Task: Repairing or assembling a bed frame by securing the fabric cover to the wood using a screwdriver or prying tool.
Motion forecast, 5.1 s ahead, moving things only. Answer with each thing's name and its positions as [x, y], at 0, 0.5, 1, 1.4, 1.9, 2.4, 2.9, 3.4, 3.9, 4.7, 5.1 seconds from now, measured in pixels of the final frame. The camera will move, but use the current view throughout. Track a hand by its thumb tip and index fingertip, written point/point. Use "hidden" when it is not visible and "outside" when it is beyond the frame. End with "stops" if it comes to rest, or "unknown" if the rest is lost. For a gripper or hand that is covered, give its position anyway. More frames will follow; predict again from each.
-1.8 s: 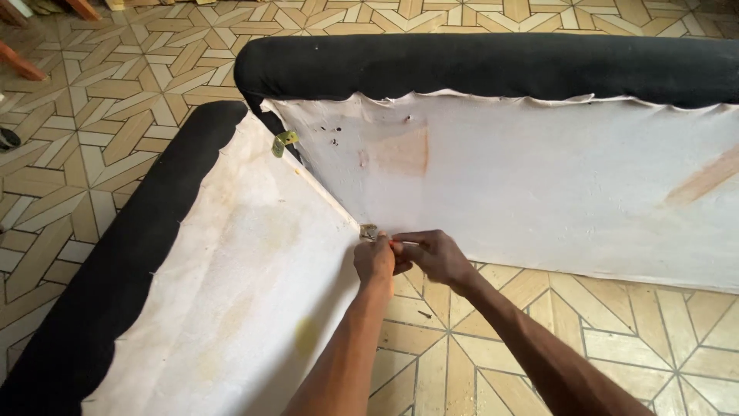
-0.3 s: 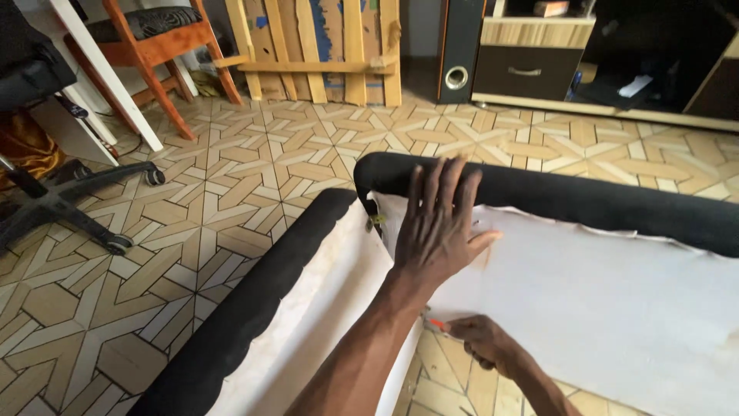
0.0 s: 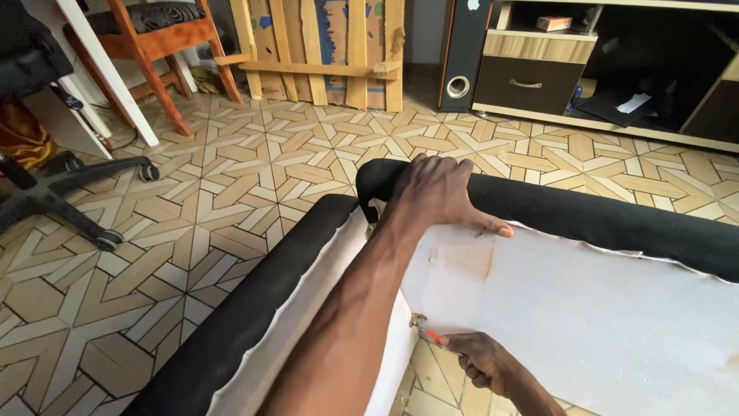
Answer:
orange-handled hand tool: [433, 336] [432, 342] [426, 343] [428, 339] [428, 342] [429, 342] [430, 348] [424, 339] [428, 340] [423, 341] [418, 344]
right hand: [442, 338]/[453, 352] [441, 350]/[443, 345] [438, 353]/[437, 345] [439, 341]/[434, 354] [435, 354]/[434, 346] [439, 352]/[437, 352] [441, 346]/[434, 351] [438, 357]/[428, 335] [433, 345]/[426, 342] [436, 345]/[423, 350] [429, 355]/[426, 352]

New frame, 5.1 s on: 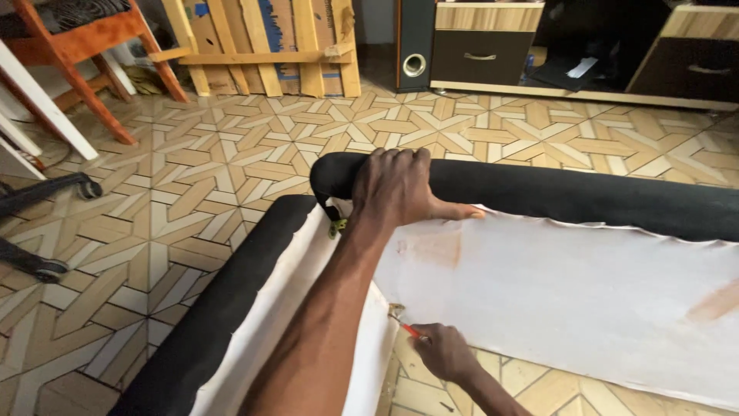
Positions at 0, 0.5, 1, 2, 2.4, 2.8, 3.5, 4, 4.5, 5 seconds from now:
orange-handled hand tool: [411, 330] [419, 327] [417, 328] [424, 321] [422, 328] stops
right hand: [423, 341]/[419, 337] [427, 330]/[425, 328] [421, 328]/[422, 341] [432, 330]/[423, 325] [431, 337]/[425, 335] [430, 336]/[424, 338] [427, 329]/[431, 336] [432, 325]/[430, 332] [423, 334]/[419, 332] [426, 332]/[420, 332]

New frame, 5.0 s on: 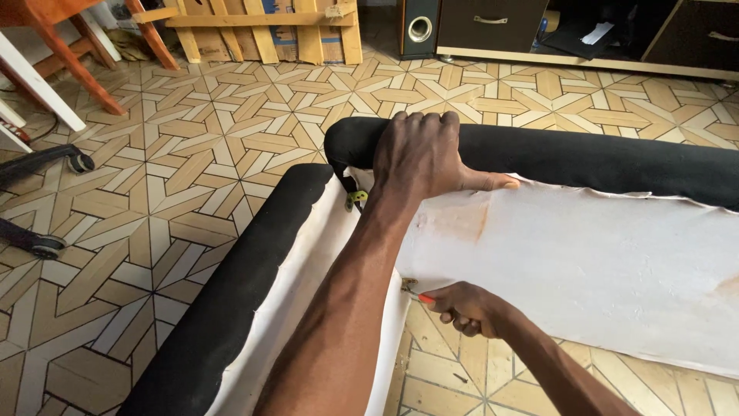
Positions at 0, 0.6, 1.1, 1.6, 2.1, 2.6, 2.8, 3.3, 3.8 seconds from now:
right hand: [434, 304]/[426, 304] [438, 301]/[431, 297] [436, 302]/[439, 305] [428, 302]/[423, 296] [440, 292]/[424, 283] [440, 301]/[433, 293] [438, 298]/[441, 301] [432, 301]/[435, 300] [423, 299]/[427, 317]

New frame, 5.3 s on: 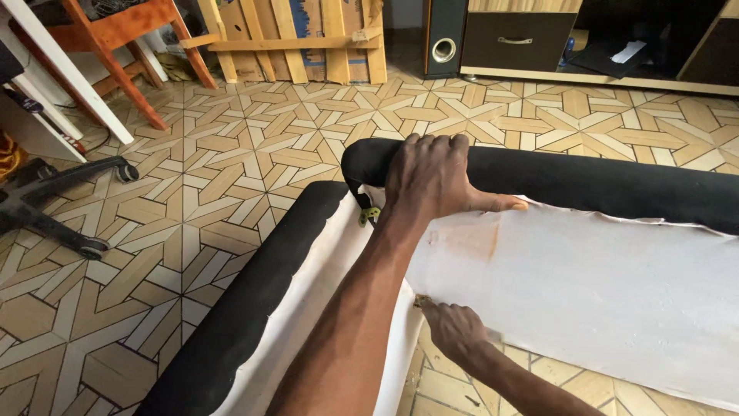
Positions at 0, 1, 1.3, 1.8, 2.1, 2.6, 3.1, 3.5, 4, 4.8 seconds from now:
orange-handled hand tool: [430, 307] [470, 334] [453, 315] [450, 305] [448, 306] [450, 301] [449, 302] [455, 302] [451, 302] [444, 300]
left hand: [514, 217]/[458, 150] [446, 279]/[439, 284] [439, 301]/[447, 297] [435, 296]/[443, 291] [434, 295]/[443, 291] [438, 296]/[447, 294] [436, 296]/[447, 295] [441, 300]/[449, 292] [436, 297]/[445, 295] [439, 299]/[440, 293]
right hand: [436, 314]/[436, 321] [456, 314]/[445, 319] [467, 330]/[456, 320] [462, 313]/[461, 309] [461, 314]/[459, 309] [462, 301]/[472, 316] [459, 295]/[474, 316] [453, 295]/[464, 314] [463, 303]/[464, 319] [450, 306]/[460, 310]

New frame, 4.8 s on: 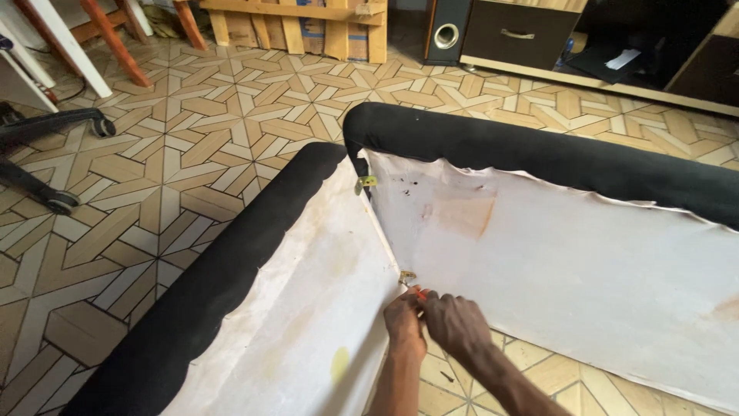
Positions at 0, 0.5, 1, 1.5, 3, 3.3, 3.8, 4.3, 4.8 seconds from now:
orange-handled hand tool: [420, 295] [420, 297] [425, 296] [438, 297] [429, 300] [422, 294] [423, 297] [421, 302] [414, 301]
black padded bed side rail with white lining: [266, 289] [266, 289] [266, 289] [266, 289] [278, 306] [301, 308] [307, 295] [304, 287] [297, 286]
left hand: [415, 294]/[418, 287] [414, 294]/[420, 293] [405, 265]/[401, 264] [409, 213]/[404, 208] [351, 172]/[302, 155] [385, 203]/[336, 198] [390, 206]/[333, 194] [389, 203]/[335, 197] [384, 197]/[323, 187]
right hand: [424, 301]/[435, 307] [426, 290]/[431, 303] [434, 303]/[431, 312] [444, 304]/[444, 300] [441, 302]/[451, 313] [434, 294]/[441, 301] [436, 306]/[435, 301] [433, 314]/[430, 303] [420, 303]/[417, 316]

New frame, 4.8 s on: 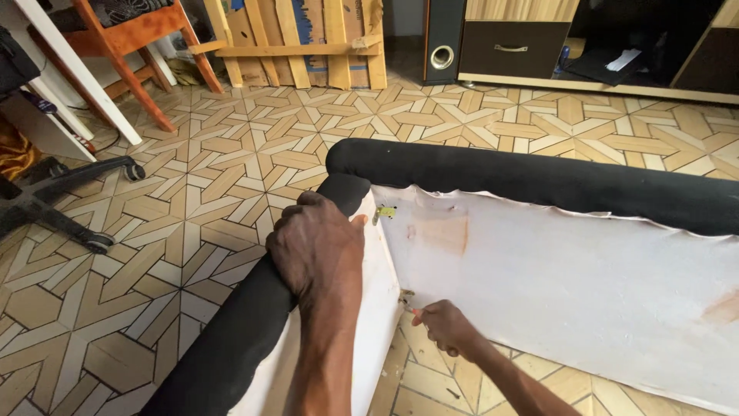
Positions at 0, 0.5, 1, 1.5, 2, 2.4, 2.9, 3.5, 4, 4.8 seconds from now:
orange-handled hand tool: [417, 312] [421, 312] [419, 304] [415, 297] [416, 296] [410, 296] [420, 279] [455, 167] hidden hidden
black padded bed side rail with white lining: [286, 312] [298, 309] [304, 305] [303, 306] [303, 306] [297, 301] [323, 305] [313, 290] [314, 285] [309, 304]
left hand: [367, 216]/[307, 213] [372, 217]/[314, 213] [376, 218]/[315, 214] [374, 215]/[314, 204] [374, 213]/[317, 209] [371, 208]/[313, 204] [376, 226]/[323, 199] [367, 232]/[315, 217] [347, 225]/[317, 207] [307, 203]/[323, 201]
right hand: [423, 313]/[422, 326] [428, 305]/[432, 315] [427, 310]/[433, 316] [425, 304]/[425, 309] [420, 305]/[419, 306] [410, 295]/[412, 313] [412, 284]/[422, 300] [456, 207]/[471, 157] [442, 213]/[470, 180] [449, 218]/[476, 184]

